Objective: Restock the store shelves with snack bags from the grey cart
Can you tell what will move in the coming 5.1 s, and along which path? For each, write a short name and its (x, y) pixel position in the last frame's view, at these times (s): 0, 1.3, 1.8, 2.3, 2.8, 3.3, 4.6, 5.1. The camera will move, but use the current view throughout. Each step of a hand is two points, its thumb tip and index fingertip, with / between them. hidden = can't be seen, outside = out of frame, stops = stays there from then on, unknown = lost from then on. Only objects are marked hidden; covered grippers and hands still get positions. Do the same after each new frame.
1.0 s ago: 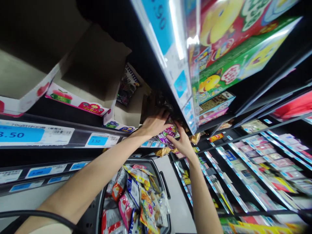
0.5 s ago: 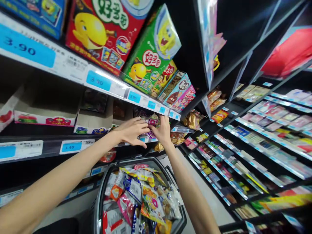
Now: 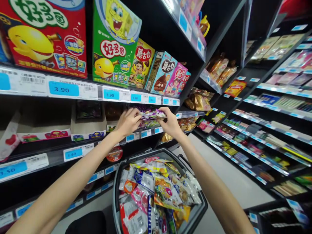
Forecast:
purple and white candy bag: (150, 117) (139, 118) (135, 118) (135, 116) (140, 118) stops
yellow pineapple candy bag: (166, 193) (166, 193) (166, 193) (166, 193) (166, 193) (166, 193) (173, 169) (168, 180)
left hand: (142, 120)/(140, 121) (137, 109)/(136, 109) (134, 106)/(130, 103) unknown
right hand: (159, 119)/(157, 112) (142, 116)/(140, 107) (140, 112)/(139, 104) (138, 112)/(140, 104) (149, 116)/(149, 105) (182, 165)/(180, 161) (174, 162)/(175, 163) (171, 174)/(170, 172)

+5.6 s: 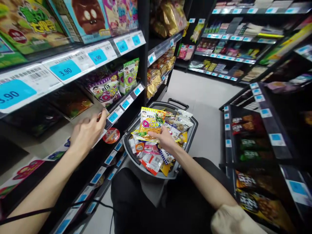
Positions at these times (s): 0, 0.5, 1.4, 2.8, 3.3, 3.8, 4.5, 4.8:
yellow pineapple candy bag: (152, 124) (171, 128) (152, 127) (87, 112) (88, 114) (79, 112) (78, 108) (78, 108)
left hand: (102, 124)/(104, 111) (105, 123)/(104, 111) (103, 123)/(104, 111) (99, 125)/(106, 117) (99, 123)/(105, 117) (97, 125)/(104, 118) (101, 123)/(104, 110) (103, 123)/(105, 109)
right hand: (147, 134)/(150, 126) (159, 127)/(156, 128) (159, 123)/(159, 126) (77, 104)/(68, 97) (79, 110)/(66, 111) (80, 117)/(65, 113) (166, 129)/(171, 128) (165, 137)/(168, 125)

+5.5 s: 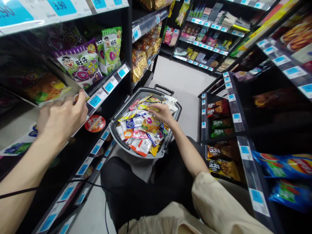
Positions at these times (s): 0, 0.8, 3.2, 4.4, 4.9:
yellow pineapple candy bag: (152, 119) hidden (147, 113) (146, 117) (59, 83)
left hand: (83, 106)/(81, 91) (84, 104)/(82, 91) (85, 106)/(82, 91) (81, 108)/(85, 93) (82, 109)/(90, 97)

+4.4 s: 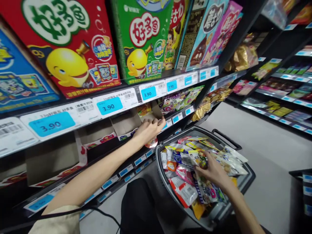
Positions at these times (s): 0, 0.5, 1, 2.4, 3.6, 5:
yellow pineapple candy bag: (199, 159) (181, 117) (145, 114) (144, 111) (144, 107) (144, 107)
blue and white candy bag: hidden hidden hidden (202, 187) (206, 165) (209, 155)
left hand: (156, 127)/(163, 119) (155, 128)/(163, 122) (155, 127)/(160, 125) (154, 127)/(157, 126) (158, 128)/(163, 117) (158, 127)/(162, 116)
right hand: (195, 165)/(198, 152) (172, 118)/(191, 110) (137, 106)/(138, 97) (140, 108)/(139, 105) (203, 172)/(208, 164) (218, 147)/(216, 143)

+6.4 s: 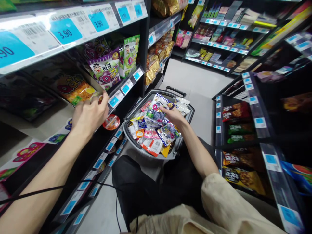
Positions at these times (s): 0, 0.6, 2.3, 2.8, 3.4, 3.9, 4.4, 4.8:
blue and white candy bag: (158, 109) (158, 112) (186, 113) (185, 114) (166, 110) (158, 116) (155, 122) (157, 115)
right hand: (158, 107)/(158, 104) (157, 109)/(156, 105) (171, 103)/(176, 108) (170, 103)/(175, 109) (172, 96)/(174, 105) (161, 106)/(167, 113) (156, 123)/(159, 118) (157, 120)/(158, 116)

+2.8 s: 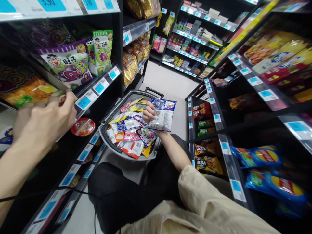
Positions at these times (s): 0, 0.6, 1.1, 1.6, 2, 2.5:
blue and white candy bag: (162, 114) (144, 111) (137, 117) (134, 123) (136, 117) (126, 114)
right hand: (148, 104)/(153, 110) (150, 97)/(152, 106) (140, 107)/(145, 114) (135, 125)/(138, 119) (136, 121)/(137, 117) (130, 115)/(130, 112)

